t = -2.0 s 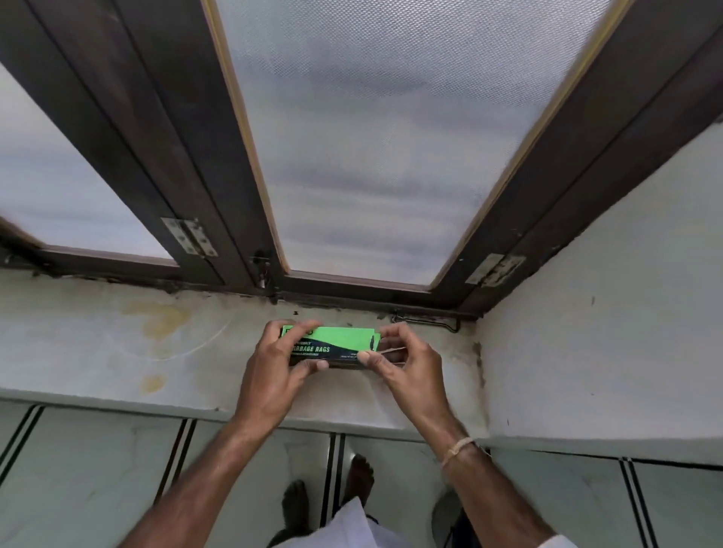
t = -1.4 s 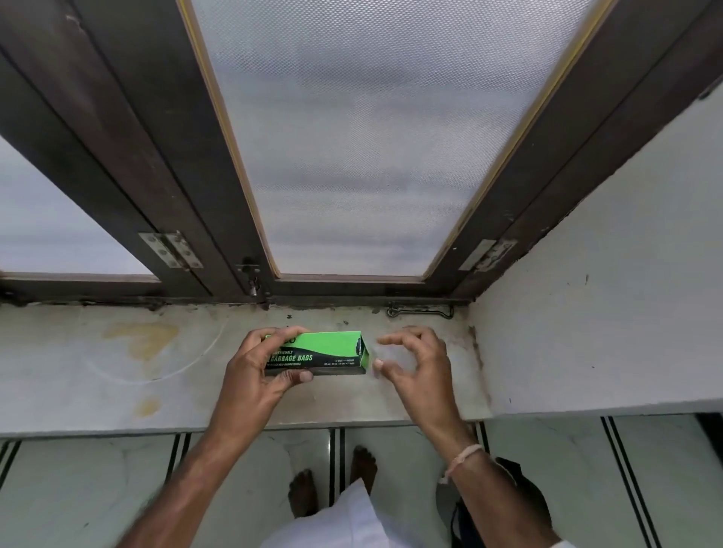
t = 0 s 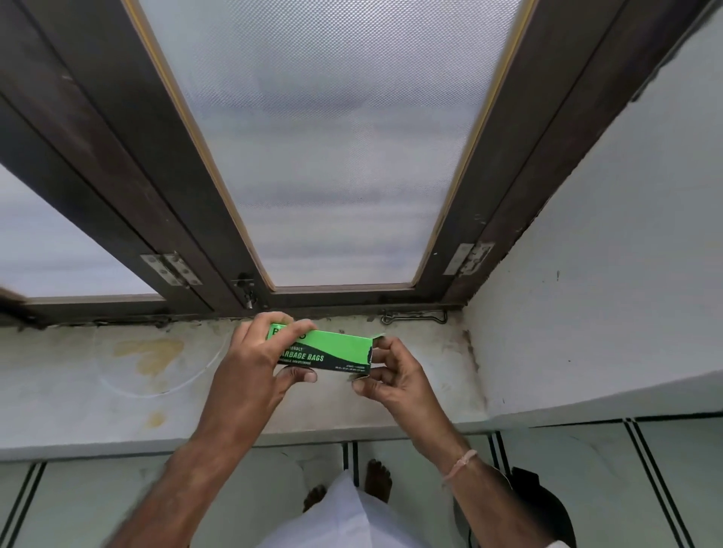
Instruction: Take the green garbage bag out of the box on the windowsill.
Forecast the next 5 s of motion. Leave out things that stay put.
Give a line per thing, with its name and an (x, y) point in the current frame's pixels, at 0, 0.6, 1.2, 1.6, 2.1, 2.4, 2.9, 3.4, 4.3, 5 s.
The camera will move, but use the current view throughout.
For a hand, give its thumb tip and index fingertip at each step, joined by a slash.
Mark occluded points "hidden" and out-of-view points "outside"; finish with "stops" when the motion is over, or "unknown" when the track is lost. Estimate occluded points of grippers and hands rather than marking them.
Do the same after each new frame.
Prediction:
green and black garbage bag box: (321, 349) (332, 339) (314, 359) (302, 364) stops
roll of green garbage bags: hidden (384, 354) (401, 349) (364, 352) (328, 387) (323, 421) (308, 433) (284, 418) (301, 436) (305, 436)
green garbage bag: hidden hidden hidden hidden (378, 369) (372, 412) (361, 426) (348, 417) (357, 428) (363, 426)
left hand: (316, 374)/(312, 325) (323, 365)/(324, 314) (311, 382)/(308, 341) (373, 334)/(371, 335) (340, 351)/(357, 349) (334, 365)/(349, 365) (313, 376)/(341, 380) (299, 378)/(322, 377) (307, 375)/(338, 379) (305, 377)/(341, 389)
right hand: (352, 383)/(363, 348) (377, 359)/(370, 339) (419, 362)/(423, 345) (379, 369)/(386, 358) (399, 354)/(395, 349) (377, 349)/(368, 356) (378, 372)/(376, 381) (376, 384)/(375, 382) (354, 386)/(355, 387) (359, 390)/(358, 394)

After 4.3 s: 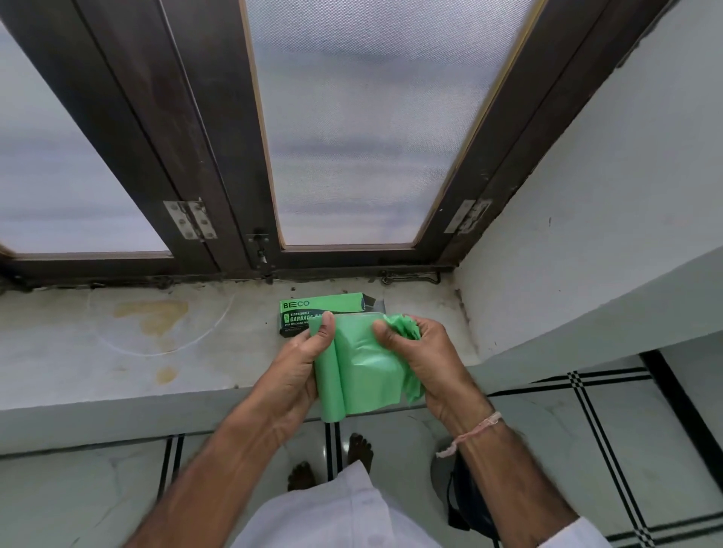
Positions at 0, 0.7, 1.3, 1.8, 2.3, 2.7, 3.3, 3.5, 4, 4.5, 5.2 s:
roll of green garbage bags: (328, 371) (331, 371) (325, 375) (343, 381) (340, 384) (352, 386) (345, 362) (344, 363) (338, 354) (324, 345) (356, 330)
green garbage bag: (378, 362) (383, 360) (380, 365) (382, 367) (380, 372) (377, 359) (384, 362) (385, 365) (385, 366) (396, 365) (410, 384)
left hand: (334, 314)/(356, 323) (330, 317)/(360, 331) (332, 319)/(355, 331) (340, 322)/(370, 336) (358, 328)/(365, 335) (358, 330)/(376, 333) (351, 315)/(361, 325) (350, 321)/(359, 327) (338, 309)/(345, 314) (318, 302)/(321, 305) (346, 292)/(348, 298)
right hand: (375, 324)/(373, 328) (378, 329)/(375, 334) (376, 332)/(375, 336) (368, 333)/(368, 332) (363, 336)/(363, 336) (356, 335)/(359, 334) (362, 343)/(361, 336) (364, 345)/(364, 341) (370, 338)/(361, 340) (384, 331)/(378, 341) (385, 338)/(373, 326)

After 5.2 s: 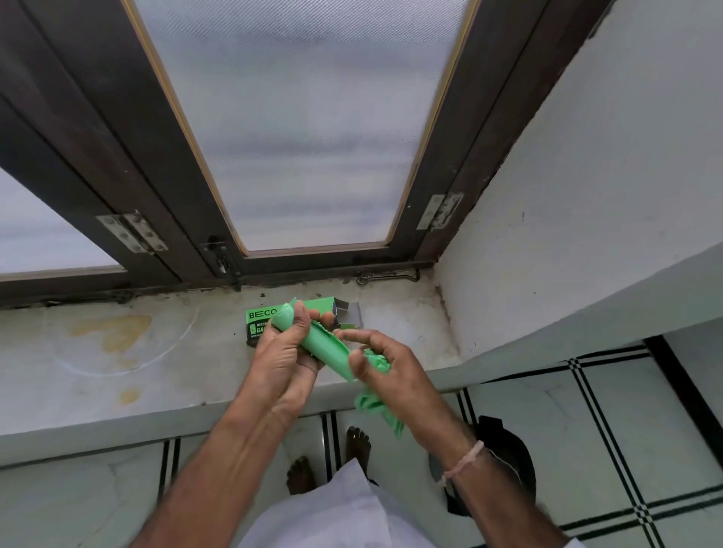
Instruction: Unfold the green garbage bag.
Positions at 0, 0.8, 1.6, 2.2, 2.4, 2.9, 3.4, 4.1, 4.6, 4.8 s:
green and black garbage bag box: (291, 316) (301, 315) (320, 333) (312, 334) (309, 333) (308, 330) (310, 328) (317, 325) stops
roll of green garbage bags: (320, 342) (379, 325) hidden hidden hidden hidden hidden hidden hidden hidden
green garbage bag: (378, 399) (420, 361) (396, 350) (379, 354) (376, 356) (376, 366) (371, 363) (374, 364) (408, 430) (418, 493)
left hand: (307, 303)/(311, 307) (305, 333)/(286, 297) (323, 349)/(305, 313) (315, 355)/(301, 318) (311, 351)/(297, 317) (312, 350)/(296, 314) (313, 350)/(295, 311) (318, 347)/(282, 303) (411, 406)/(402, 407) (411, 466)/(407, 455)
right hand: (348, 352)/(340, 337) (399, 331)/(394, 315) (367, 321)/(372, 313) (362, 328)/(367, 308) (363, 327)/(371, 297) (376, 318)/(390, 295) (365, 322)/(364, 310) (365, 327)/(368, 319) (415, 397)/(393, 396) (442, 491)/(436, 481)

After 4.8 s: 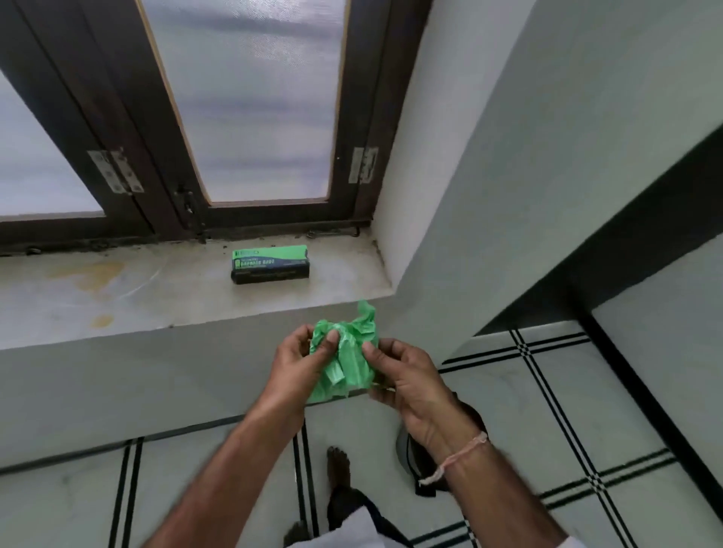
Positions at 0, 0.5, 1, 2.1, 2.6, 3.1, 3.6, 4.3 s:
green garbage bag: (345, 356) (474, 467) (627, 526) outside outside outside outside outside
left hand: (339, 334)/(339, 337) (475, 432)/(470, 440) (615, 505)/(594, 500) outside/(694, 541) outside/(710, 538) (655, 530)/(669, 541) outside outside
right hand: (361, 347)/(358, 345) (494, 431)/(473, 414) (669, 489)/(638, 486) outside/(705, 503) outside outside/(707, 497) outside (717, 541)/outside

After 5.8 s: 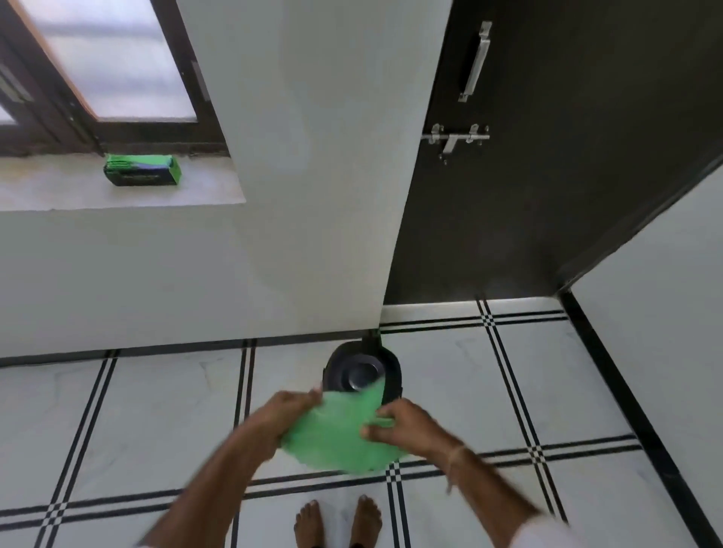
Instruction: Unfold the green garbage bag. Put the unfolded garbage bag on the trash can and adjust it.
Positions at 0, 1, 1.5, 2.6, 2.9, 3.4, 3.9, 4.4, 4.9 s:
green garbage bag: (341, 432) (342, 369) (317, 367) (351, 360) (360, 360) (363, 355) (361, 374) (367, 362) (366, 366)
left hand: (330, 378)/(328, 399) (268, 318)/(295, 326) (234, 321)/(255, 338) (311, 323)/(315, 337) (322, 327)/(327, 337) (322, 331)/(332, 335) (329, 343)/(331, 350) (338, 332)/(346, 333) (336, 341)/(337, 347)
right hand: (359, 424)/(376, 417) (402, 327)/(391, 326) (392, 325)/(381, 342) (403, 336)/(400, 338) (405, 344)/(400, 345) (405, 345)/(402, 346) (401, 368)/(404, 370) (404, 361)/(402, 356) (404, 374)/(401, 369)

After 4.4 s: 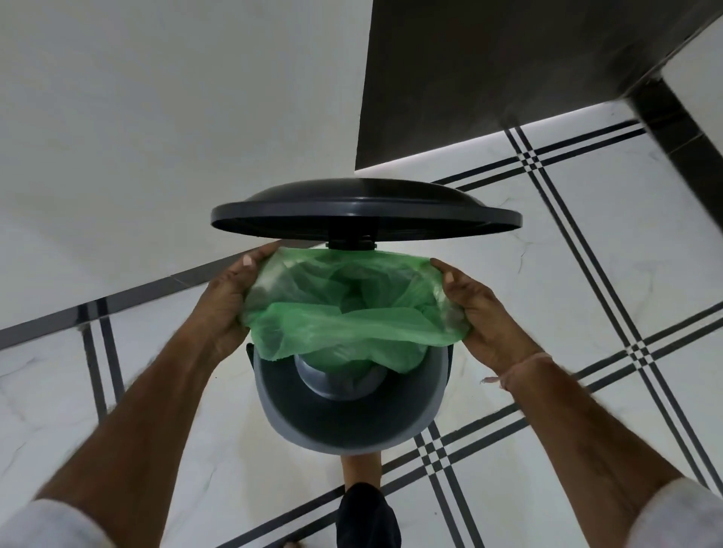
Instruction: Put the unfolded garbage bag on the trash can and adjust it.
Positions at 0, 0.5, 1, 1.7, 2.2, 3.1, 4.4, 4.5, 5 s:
green garbage bag: (354, 307) (353, 314) (354, 337) (349, 341) (350, 345) (355, 346) (361, 348) (355, 347) (349, 349)
left hand: (255, 253)/(280, 249) (261, 275)/(271, 287) (260, 364)/(268, 360) (246, 384)/(275, 392) (269, 406)/(284, 410) (250, 291)/(274, 320) (256, 296)/(274, 321) (257, 289)/(276, 314) (294, 259)/(291, 276)
right hand: (443, 280)/(430, 268) (445, 309)/(433, 296) (445, 389)/(440, 387) (446, 395)/(418, 391) (425, 429)/(413, 425) (324, 367)/(333, 318) (333, 354)/(339, 326) (334, 348)/(339, 326) (400, 259)/(415, 286)

